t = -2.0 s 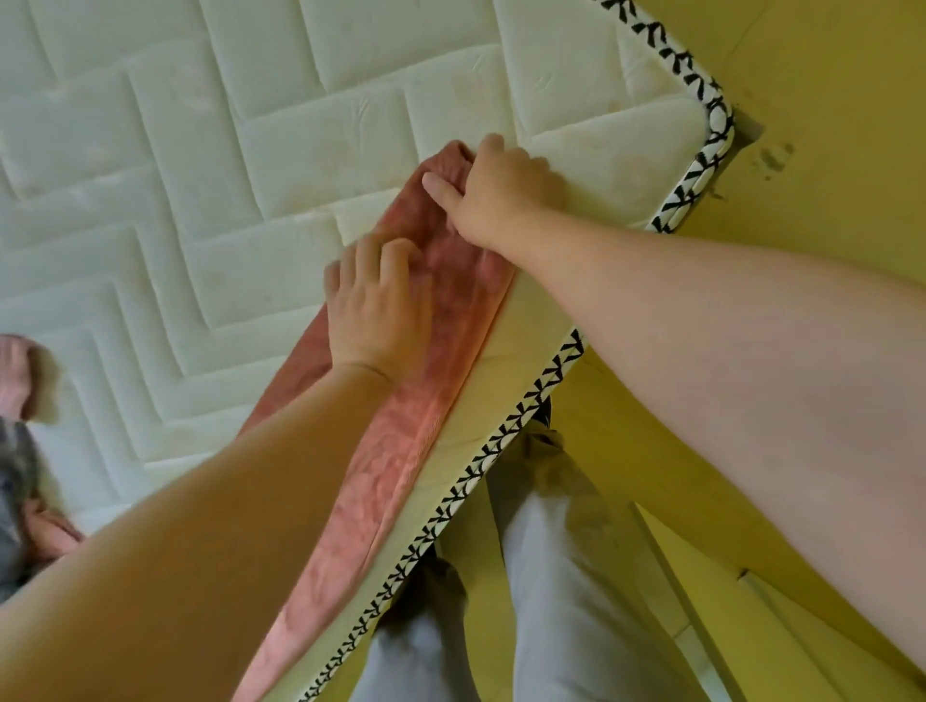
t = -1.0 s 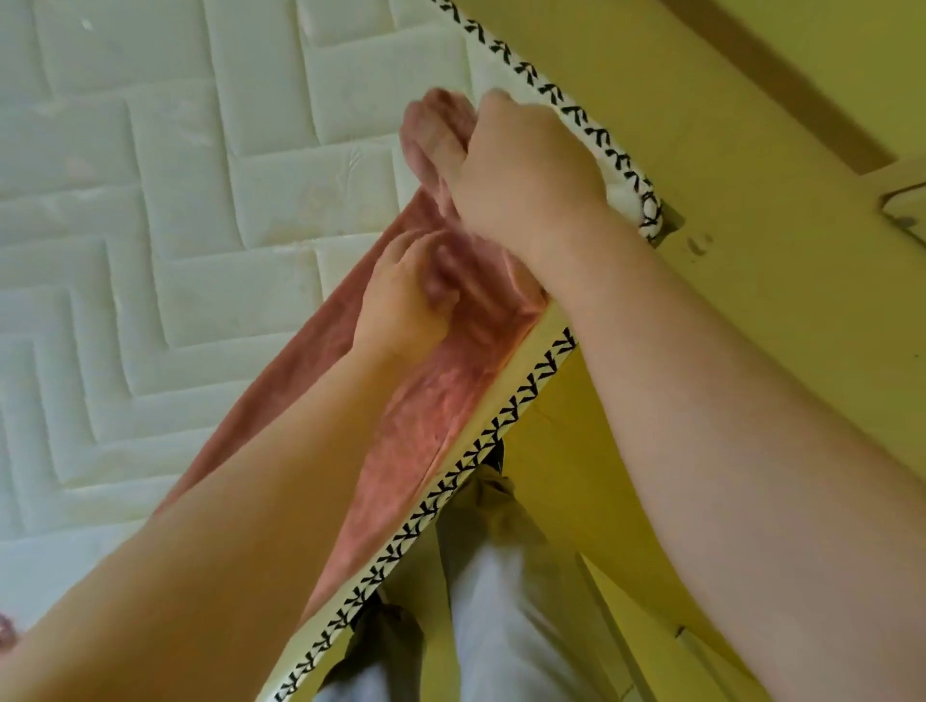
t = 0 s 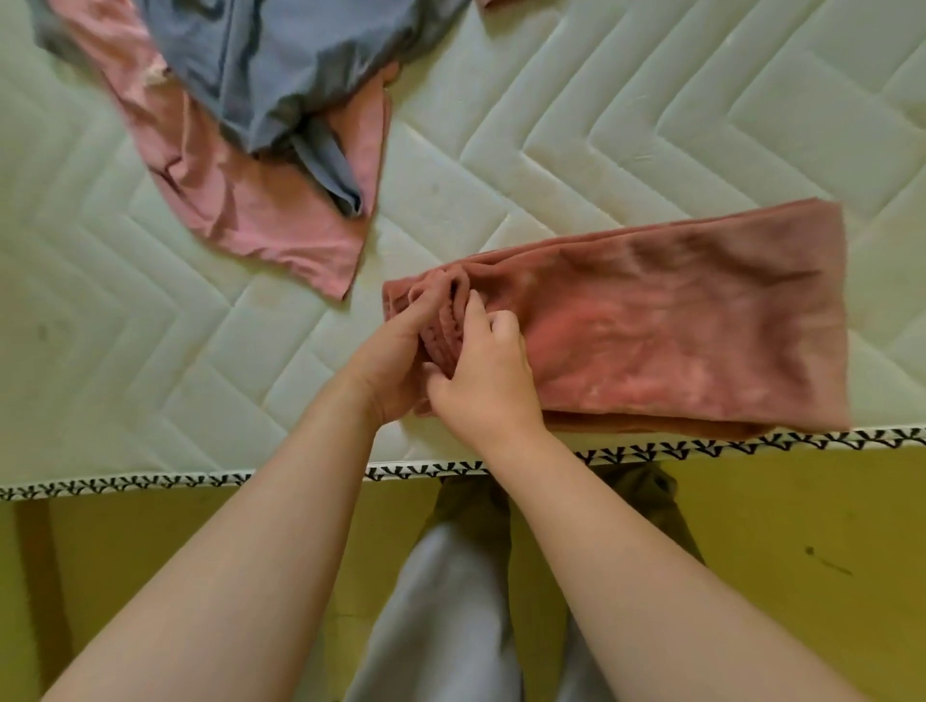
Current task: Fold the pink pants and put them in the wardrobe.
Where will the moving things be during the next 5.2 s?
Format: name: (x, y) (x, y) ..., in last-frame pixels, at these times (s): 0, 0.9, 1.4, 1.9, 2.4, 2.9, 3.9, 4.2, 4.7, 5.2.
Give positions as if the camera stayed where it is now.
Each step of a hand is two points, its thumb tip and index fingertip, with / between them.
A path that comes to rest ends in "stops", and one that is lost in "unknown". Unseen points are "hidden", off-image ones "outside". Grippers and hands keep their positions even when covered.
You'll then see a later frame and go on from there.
pink velvet pants: (622, 327) (601, 327) (601, 322) hidden (547, 257) (825, 331) (814, 327) outside hidden hidden
left hand: (451, 274)/(483, 302) (456, 329)/(417, 332) (460, 299)/(436, 306) unknown
right hand: (425, 364)/(472, 287) (772, 267)/(828, 258) (758, 280)/(835, 262) (630, 165)/(616, 187) (864, 336)/(828, 340) outside outside/(857, 445) unknown

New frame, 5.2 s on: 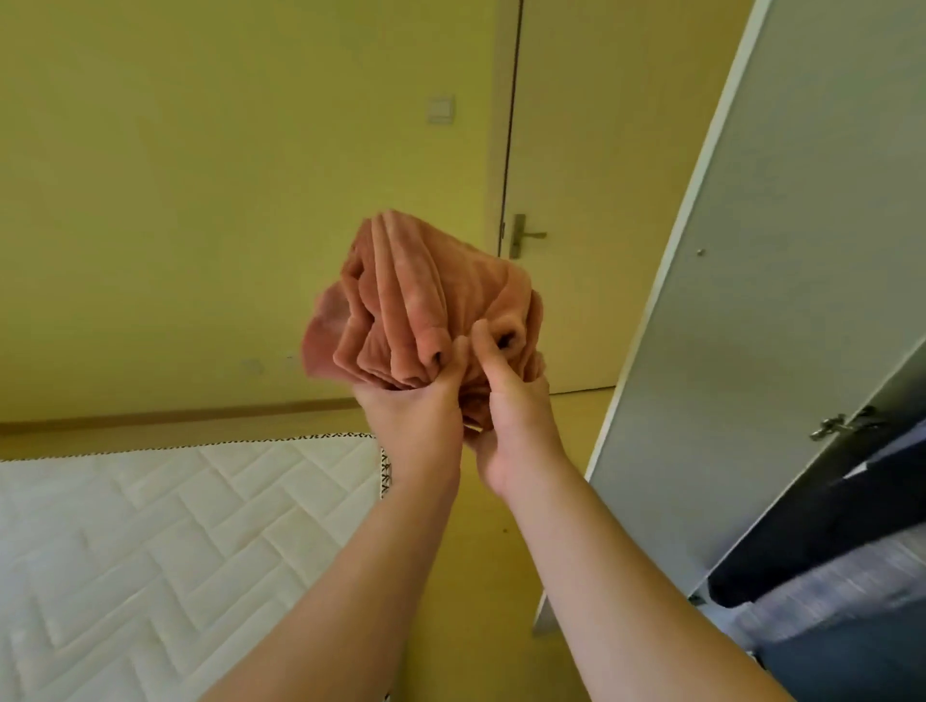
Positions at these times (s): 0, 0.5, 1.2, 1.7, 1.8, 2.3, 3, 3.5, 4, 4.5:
pink velvet pants: (431, 311) outside hidden hidden hidden hidden hidden hidden hidden hidden
left hand: (468, 344)/(400, 333) (924, 186)/(749, 149) unknown
right hand: (472, 323)/(488, 339) outside unknown

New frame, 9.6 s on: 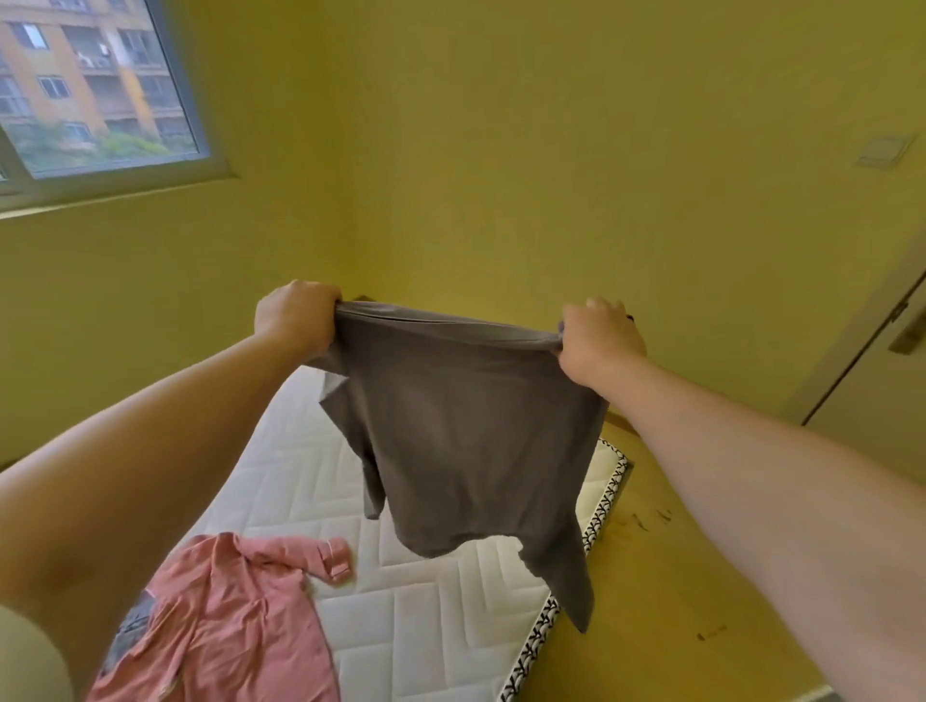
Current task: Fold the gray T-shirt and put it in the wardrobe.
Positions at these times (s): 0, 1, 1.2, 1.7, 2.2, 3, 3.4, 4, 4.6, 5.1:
gray printed T-shirt: (466, 434) (467, 477) (470, 443) (409, 304) (428, 393) (476, 467) (485, 479) (497, 462) (508, 432) (505, 433)
left hand: (312, 315)/(331, 316) (368, 368)/(368, 377) (361, 362)/(364, 368) (331, 303)/(335, 295) (417, 470)/(416, 465) (523, 593)/(523, 589) (542, 610)/(542, 600) (498, 426)/(492, 426) (478, 375)/(476, 379) (479, 369)/(476, 375)
right hand: (561, 343)/(566, 328) (545, 351)/(547, 351) (508, 326)/(503, 329) (472, 249)/(461, 253) (504, 388)/(497, 392) (593, 469)/(597, 477) (607, 486)/(606, 492) (519, 406)/(519, 408) (512, 396)/(519, 390) (512, 396)/(508, 393)

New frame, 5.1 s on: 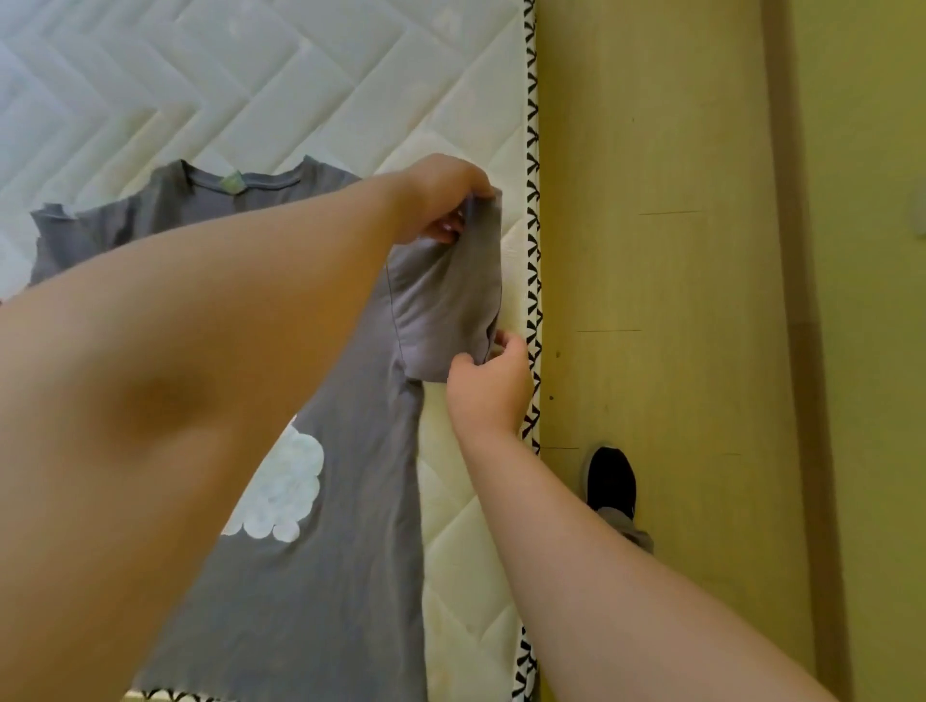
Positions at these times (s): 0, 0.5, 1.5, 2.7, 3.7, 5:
gray printed T-shirt: (297, 434) (260, 442) (220, 418) (246, 410) (236, 416) (241, 423)
left hand: (492, 191)/(479, 199) (293, 292)/(285, 285) (321, 395)/(354, 418) (296, 262)/(285, 275) (275, 316)/(260, 305) (5, 323)/outside
right hand: (467, 358)/(487, 332) (324, 398)/(324, 356) (394, 213)/(386, 220) (381, 208)/(393, 202) (311, 283)/(334, 274) outside

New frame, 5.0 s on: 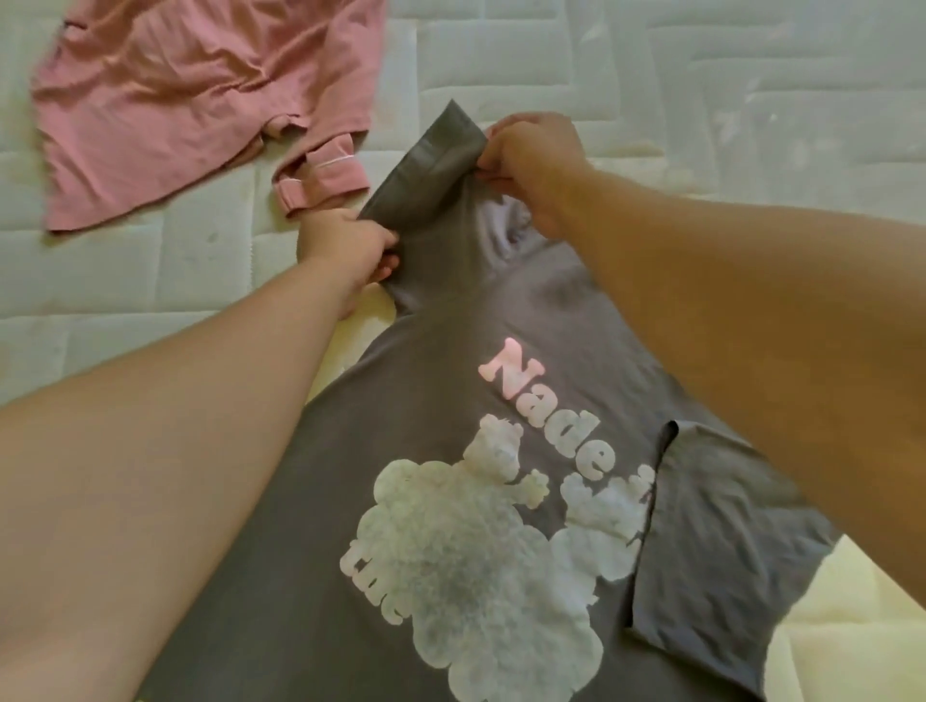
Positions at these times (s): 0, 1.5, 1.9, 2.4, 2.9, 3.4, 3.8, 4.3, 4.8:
gray printed T-shirt: (485, 507) (525, 540) (522, 544) (530, 551) (532, 537) (527, 533) (524, 536) (525, 535) (531, 544)
left hand: (389, 238)/(386, 222) (437, 349)/(418, 353) (451, 388)/(405, 364) (603, 279)/(622, 264) (565, 237)/(565, 219) (548, 218)/(541, 194) (553, 208)/(549, 208) (574, 210)/(563, 215) (568, 237)/(574, 191)
right hand: (494, 174)/(482, 156) (592, 349)/(595, 365) (593, 412)/(612, 403) (604, 431)/(613, 405) (629, 396)/(632, 383) (631, 369)/(639, 356) (631, 372)/(637, 360) (637, 395)/(642, 379) (828, 470)/(873, 433)

